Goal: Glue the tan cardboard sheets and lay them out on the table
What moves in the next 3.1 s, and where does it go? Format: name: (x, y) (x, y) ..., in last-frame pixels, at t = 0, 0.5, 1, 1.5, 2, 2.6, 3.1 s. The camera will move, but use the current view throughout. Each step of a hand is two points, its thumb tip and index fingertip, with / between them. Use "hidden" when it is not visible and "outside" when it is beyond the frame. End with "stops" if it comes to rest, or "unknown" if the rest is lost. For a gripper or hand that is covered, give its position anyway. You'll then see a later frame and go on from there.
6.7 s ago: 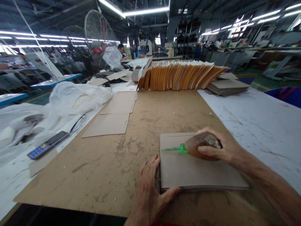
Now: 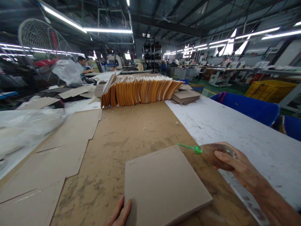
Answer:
glue bottle with green nozzle: (217, 155) (234, 168) (253, 183) (178, 175) (171, 193) (169, 180) (212, 164)
right hand: (215, 150)/(210, 148) (233, 165)/(225, 160) (256, 183)/(239, 174) (175, 177)/(173, 166) (166, 198)/(165, 184) (166, 185)/(166, 173) (211, 165)/(201, 156)

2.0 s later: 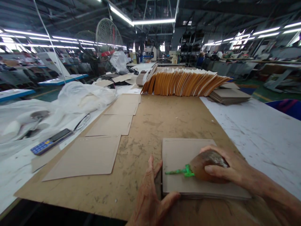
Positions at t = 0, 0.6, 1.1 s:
glue bottle with green nozzle: (208, 167) (206, 158) (261, 160)
left hand: (169, 191)/(149, 157) (171, 191)/(149, 157) (170, 183)/(152, 155)
right hand: (205, 168)/(201, 160) (205, 160)/(201, 153) (262, 159)/(246, 151)

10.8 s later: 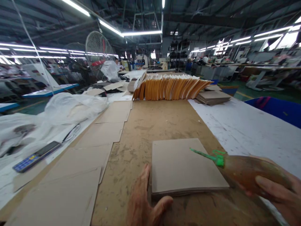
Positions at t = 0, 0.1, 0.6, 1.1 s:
glue bottle with green nozzle: (252, 175) (222, 163) (184, 151) (196, 170)
left hand: (158, 191)/(147, 167) (158, 192)/(147, 171) (161, 192)/(150, 173) (161, 192)/(151, 173)
right hand: (243, 165)/(237, 159) (222, 163)/(219, 154) (181, 154)/(184, 145) (193, 177)/(189, 162)

